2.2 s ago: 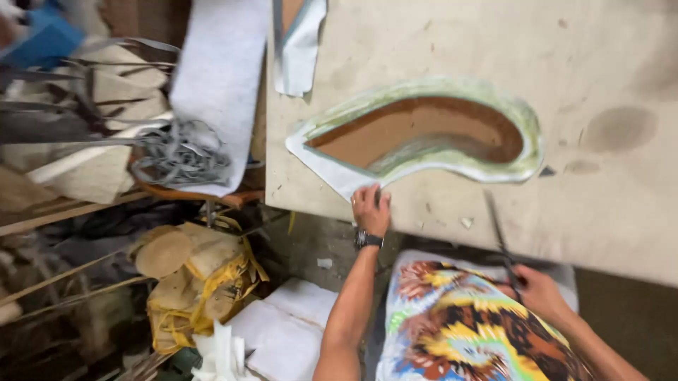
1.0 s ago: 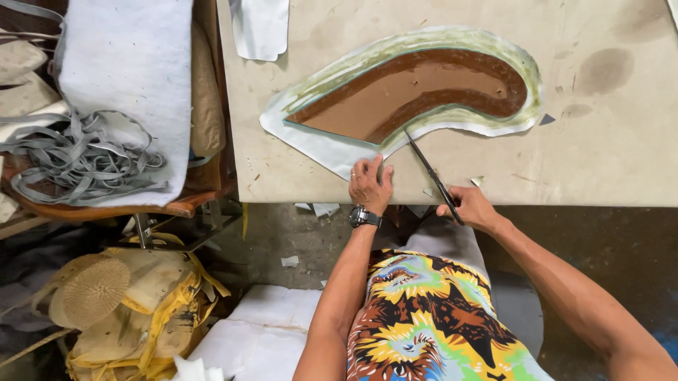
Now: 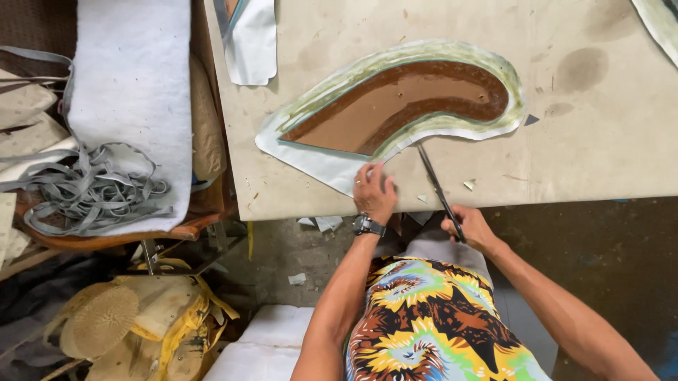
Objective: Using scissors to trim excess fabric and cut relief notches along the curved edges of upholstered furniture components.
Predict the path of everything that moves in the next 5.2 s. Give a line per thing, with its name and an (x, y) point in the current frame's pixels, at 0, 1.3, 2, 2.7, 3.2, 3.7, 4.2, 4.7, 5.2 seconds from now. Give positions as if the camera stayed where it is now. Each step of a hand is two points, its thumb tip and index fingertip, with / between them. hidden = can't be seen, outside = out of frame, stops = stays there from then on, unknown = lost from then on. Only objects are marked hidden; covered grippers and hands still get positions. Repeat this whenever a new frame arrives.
black tailor's scissors: (440, 193) (449, 190) (439, 178) (443, 186) (445, 176) (449, 196) (458, 180) (465, 193) (497, 184)
left hand: (392, 177)/(383, 164) (424, 149)/(418, 129) (432, 141)/(426, 125) (433, 144)/(444, 127) (434, 142)/(440, 126) (441, 145)/(446, 124) (448, 144)/(460, 128) (449, 148)/(461, 128) (474, 155)/(485, 134)
right hand: (435, 225)/(447, 227) (436, 215)/(445, 221) (424, 200)/(438, 208) (426, 210)/(435, 220) (428, 195)/(436, 209) (429, 219)/(436, 229) (438, 198)/(445, 212) (448, 220)/(454, 229) (482, 212)/(498, 217)

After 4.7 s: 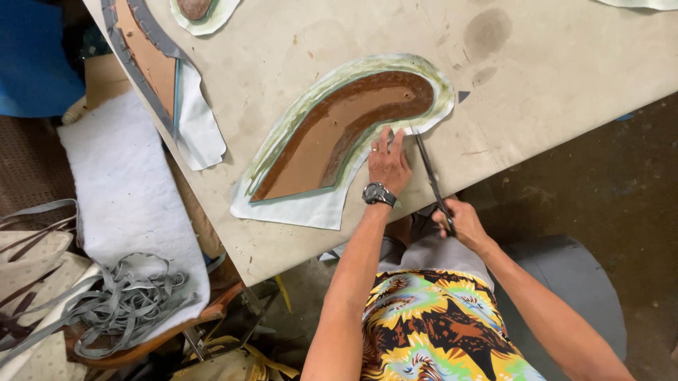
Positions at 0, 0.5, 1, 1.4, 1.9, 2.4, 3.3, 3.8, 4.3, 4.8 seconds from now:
black tailor's scissors: (434, 185) (462, 164) (459, 163) (456, 166) (493, 170) (470, 166) (466, 164) (511, 114) (505, 98) (504, 98)
left hand: (401, 150)/(401, 129) (427, 147)/(427, 125) (430, 144)/(428, 123) (429, 144)/(429, 124) (432, 144)/(429, 130) (436, 128)/(433, 117) (435, 126)/(432, 119) (451, 118)/(452, 119) (449, 110)/(449, 112) (450, 107)/(448, 109)
right hand: (428, 217)/(439, 222) (458, 196)/(477, 194) (460, 195)/(478, 191) (455, 196)/(474, 194) (499, 204)/(515, 203) (469, 198)/(481, 198) (463, 193)/(476, 197) (545, 138)/(553, 123) (543, 112)/(551, 96) (543, 116)/(551, 100)

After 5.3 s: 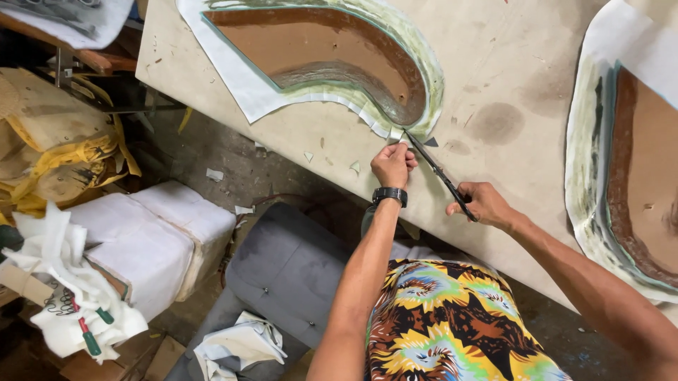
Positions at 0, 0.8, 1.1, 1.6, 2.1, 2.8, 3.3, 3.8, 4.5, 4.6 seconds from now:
black tailor's scissors: (441, 175) (428, 189) (420, 183) (422, 181) (465, 194) (483, 141) (474, 142) (490, 180) (468, 158) (467, 159)
left hand: (407, 147)/(408, 147) (408, 147)/(406, 157) (412, 146)/(409, 158) (409, 147)/(408, 158) (411, 145)/(420, 150) (421, 137)/(424, 140) (420, 135)/(420, 140) (365, 240)/(365, 216) (414, 176)/(416, 173) (413, 177)/(414, 175)
right hand: (443, 212)/(459, 208) (417, 221)/(433, 224) (403, 216)/(416, 219) (407, 213)/(421, 217) (468, 226)/(476, 226) (509, 166)/(531, 146) (502, 170)/(525, 147) (507, 216)/(520, 216) (476, 195)/(493, 188) (472, 197)/(490, 191)

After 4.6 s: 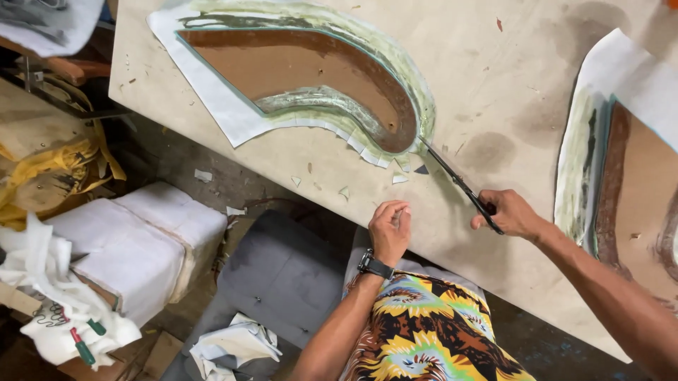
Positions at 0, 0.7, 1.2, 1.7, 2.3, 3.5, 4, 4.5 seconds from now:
black tailor's scissors: (462, 184) (463, 181) (469, 186) (482, 176) (461, 183) (469, 186) (509, 127) (493, 118)
left hand: (407, 209)/(409, 206) (423, 174)/(427, 170) (425, 159)/(426, 160) (427, 155)/(427, 155) (427, 158)/(426, 160) (427, 156)/(427, 157) (431, 150)/(430, 149) (430, 145)/(435, 156)
right hand: (467, 225)/(484, 216) (474, 226)/(488, 218) (479, 228)/(496, 220) (506, 218)/(522, 209) (472, 230)/(483, 219) (488, 231)/(496, 224) (554, 160)/(571, 129) (547, 145)/(556, 104)

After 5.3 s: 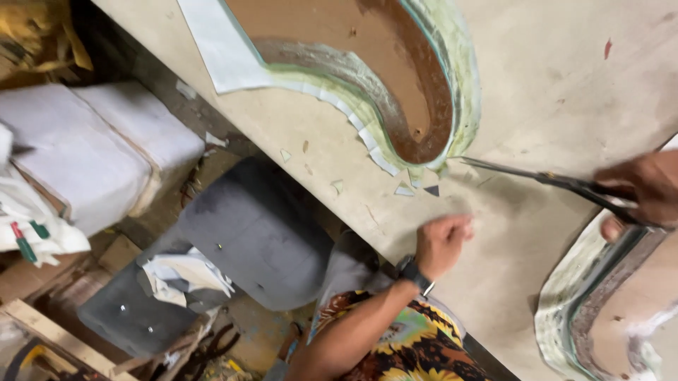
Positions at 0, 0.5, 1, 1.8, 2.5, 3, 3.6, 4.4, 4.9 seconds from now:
black tailor's scissors: (559, 182) (608, 142) (590, 170) (573, 173) stops
curved brown panel with white fabric border: (355, 37) (355, 37) (355, 37) (355, 37) (355, 37) (334, 41) (342, 42) (345, 43) (422, 45)
right hand: (594, 235)/(625, 200) (563, 195)/(591, 190) (530, 207)/(584, 203) (356, 191)/(359, 195) (401, 211)/(405, 212) (441, 181)/(453, 180) (488, 101)/(505, 95) (465, 109)/(466, 114) (458, 175)/(450, 181)

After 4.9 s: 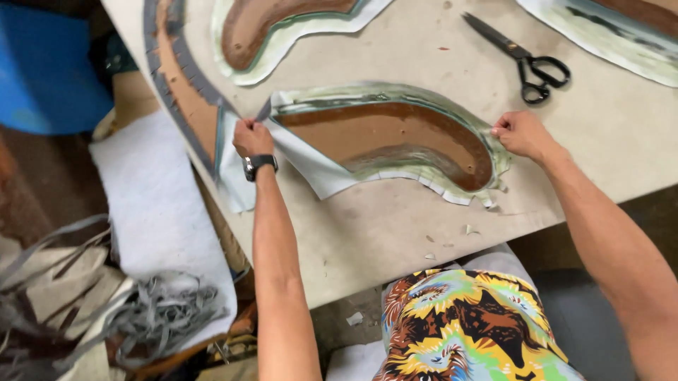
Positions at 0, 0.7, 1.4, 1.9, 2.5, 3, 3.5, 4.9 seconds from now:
black tailor's scissors: (520, 55) (520, 55) (520, 55) (518, 41) (619, 151) (574, 235) (559, 236) (564, 203)
curved brown panel with white fabric border: (392, 138) (430, 135) (449, 129) (458, 158) (491, 184) (491, 184) (511, 194) (487, 193)
left hand: (255, 127)/(256, 123) (321, 136)/(317, 137) (478, 232)/(476, 233) (469, 237)/(461, 237) (453, 240)/(456, 238) (510, 220)/(506, 216) (508, 210)/(507, 212) (513, 208)/(510, 205)
right hand: (493, 131)/(497, 138) (528, 179)/(527, 181) (524, 176)/(527, 177) (526, 62)/(551, 59) (640, 176)/(633, 176) (596, 259)/(595, 244) (573, 264)/(578, 252) (611, 214)/(608, 195)

